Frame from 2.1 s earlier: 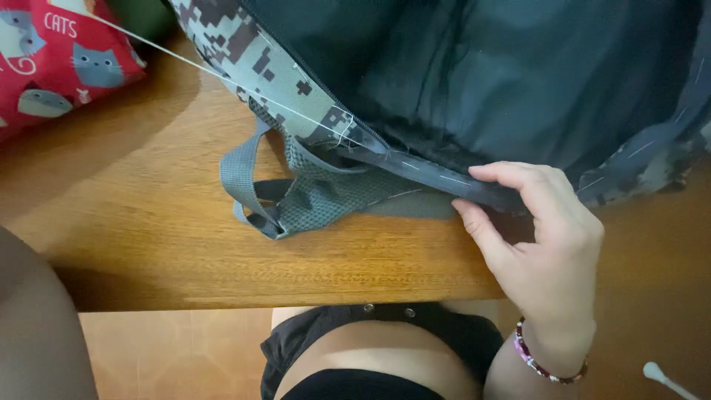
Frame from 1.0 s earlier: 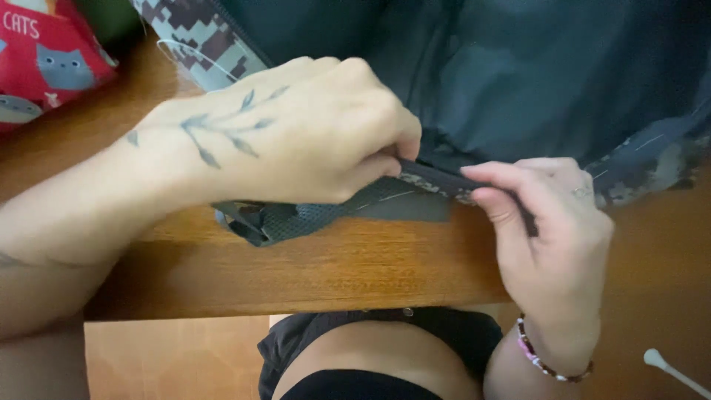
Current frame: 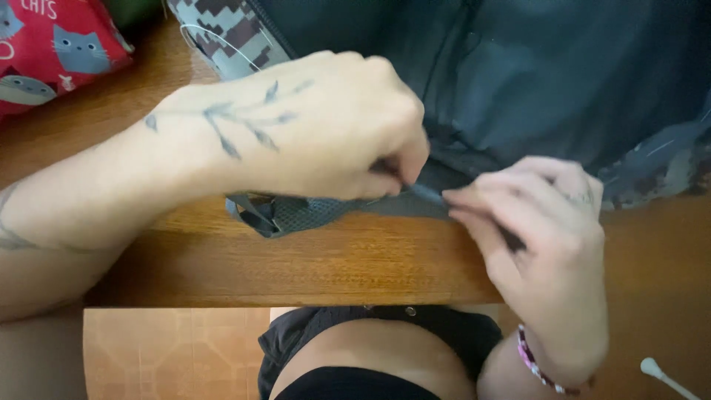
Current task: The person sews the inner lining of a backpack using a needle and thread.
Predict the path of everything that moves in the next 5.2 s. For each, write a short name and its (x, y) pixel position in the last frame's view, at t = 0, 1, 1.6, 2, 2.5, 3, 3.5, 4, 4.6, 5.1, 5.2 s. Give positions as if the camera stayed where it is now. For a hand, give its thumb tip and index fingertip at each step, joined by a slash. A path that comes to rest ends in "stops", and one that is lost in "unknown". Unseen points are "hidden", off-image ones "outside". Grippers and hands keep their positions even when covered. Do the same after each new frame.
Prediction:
gray camouflage backpack with black lining: (455, 78) outside outside outside outside outside outside outside outside outside outside
sewing needle with white thread: hidden hidden hidden hidden hidden outside (544, 28) (432, 192) (432, 188) (422, 179) (422, 178)
left hand: (390, 183)/(399, 183) outside/(710, 147) unknown
right hand: (457, 202)/(455, 197) (497, 213)/(557, 215) (551, 201)/(646, 126) (529, 224)/(532, 211) (688, 169)/(647, 175) outside (537, 19)/(534, 14) (418, 217)/(425, 197) (426, 203)/(428, 201) (412, 194)/(410, 185) (410, 188)/(410, 183)

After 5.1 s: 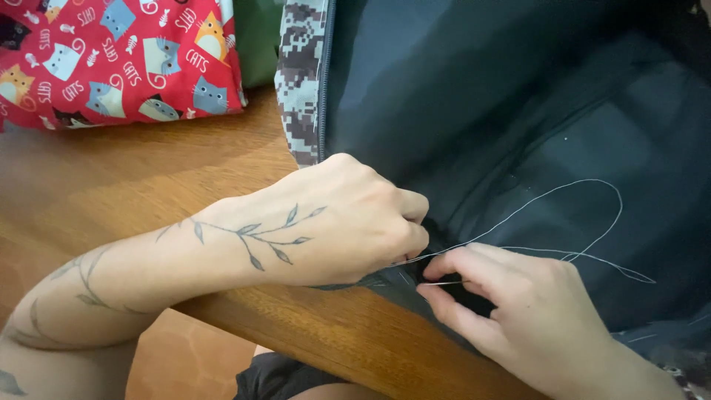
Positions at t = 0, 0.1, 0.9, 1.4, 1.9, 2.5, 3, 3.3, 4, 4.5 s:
gray camouflage backpack with black lining: (511, 144) (509, 143) (497, 148) (497, 150) (515, 136) (504, 182) (479, 245) (469, 261) (489, 260) (486, 250)
sewing needle with white thread: (442, 283) (442, 283) (422, 298) (439, 306) (575, 209) (520, 273) (478, 340) (433, 370) (462, 174) (498, 167)
left hand: (385, 232)/(373, 248) (393, 237)/(379, 242) (356, 277)/(348, 259) (379, 225)/(374, 249) (473, 390)/(481, 357) outside/(452, 389) (350, 371)/(344, 344) (302, 333)/(293, 327) (335, 352)/(296, 239) (302, 278)/(303, 227)
right hand: (429, 293)/(430, 284) (429, 287)/(431, 283) (409, 310)/(430, 286) (423, 325)/(438, 294) (566, 222)/(563, 177) (525, 291)/(516, 241) (490, 359)/(476, 313) (446, 397)/(424, 329) (453, 203)/(473, 160) (500, 203)/(524, 169)

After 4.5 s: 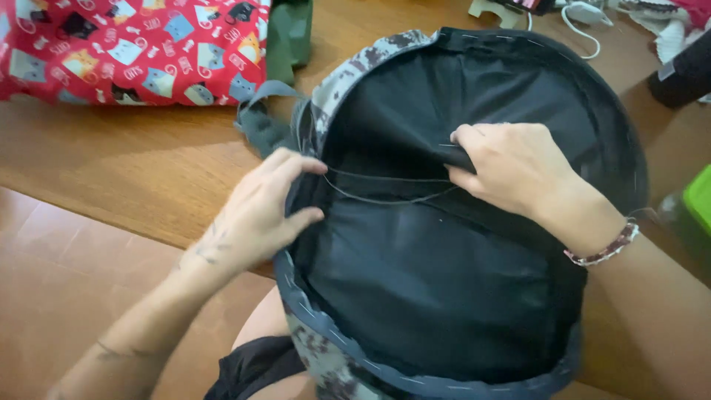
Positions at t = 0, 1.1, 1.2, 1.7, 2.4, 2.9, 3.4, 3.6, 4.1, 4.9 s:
gray camouflage backpack with black lining: (444, 211) (454, 235) (454, 229) (454, 188) (450, 197) (452, 199) (455, 198) (451, 199) stops
sewing needle with white thread: (449, 144) (518, 177) (506, 137) (501, 164) (527, 162) (529, 151) (523, 139) (520, 143) (506, 137) (510, 137)
left hand: (317, 214)/(322, 172) (453, 149)/(463, 127) (460, 143)/(463, 134) (458, 138)/(462, 136) (468, 142)/(474, 138) (472, 140)/(485, 131) (476, 129)/(477, 136) (476, 135)/(475, 137) (470, 139)/(474, 139) (475, 140)/(482, 142)
right hand: (452, 168)/(465, 147) (531, 106)/(509, 115) (518, 80)/(486, 104) (515, 150)/(498, 148) (508, 160)/(507, 160) (510, 160)/(510, 154) (510, 156)/(502, 129) (499, 158)/(498, 136) (496, 143)/(499, 141) (494, 150)/(495, 143)

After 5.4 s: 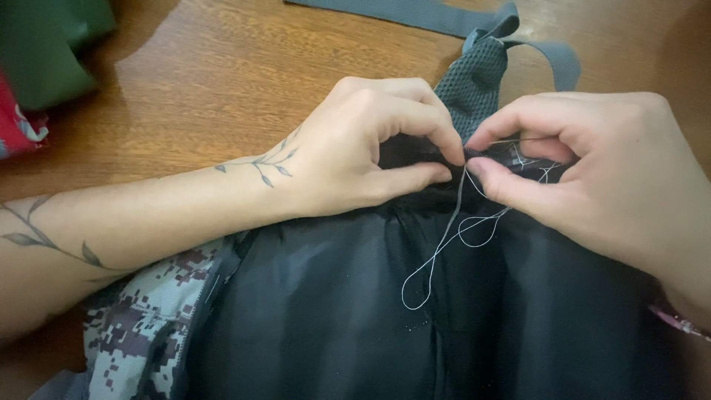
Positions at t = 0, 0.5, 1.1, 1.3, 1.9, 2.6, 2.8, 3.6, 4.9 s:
sewing needle with white thread: (509, 141) (506, 142) (503, 143) (496, 162) (507, 155) (488, 131) (464, 161) (463, 156) (443, 169)
left hand: (447, 175)/(459, 167) (446, 170)/(452, 167) (440, 171)/(423, 137) (431, 162)/(434, 159) (444, 156)/(421, 148) (443, 169)/(450, 165) (440, 172)/(448, 166) (445, 170)/(454, 156) (442, 161)/(452, 159)
right hand: (477, 169)/(478, 153) (477, 170)/(477, 162) (482, 170)/(488, 133) (460, 180)/(466, 164) (482, 177)/(485, 175) (522, 100)/(475, 102) (517, 107)/(487, 140) (511, 91)/(483, 127) (470, 161)/(467, 149)

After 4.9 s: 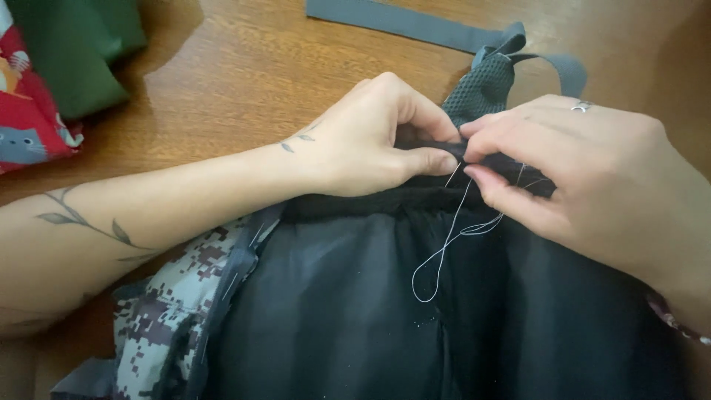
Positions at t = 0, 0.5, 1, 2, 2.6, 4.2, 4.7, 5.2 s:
gray camouflage backpack with black lining: (417, 278) (418, 277) (422, 280) (441, 266) (458, 267) (436, 290) (415, 338) (400, 292)
sewing needle with white thread: (453, 174) (457, 170) (459, 165) (689, 113) (532, 149) hidden hidden hidden
left hand: (452, 166)/(462, 165) (455, 157)/(462, 161) (461, 157)/(468, 163) (453, 151)/(457, 153) (455, 157)/(453, 162) (444, 142)/(453, 135) (442, 142)/(453, 135) (441, 138)/(437, 132)
right hand: (479, 166)/(476, 155) (472, 142)/(464, 167) (484, 123)/(472, 162) (681, 185)/(666, 158) (553, 146)/(563, 155) unknown

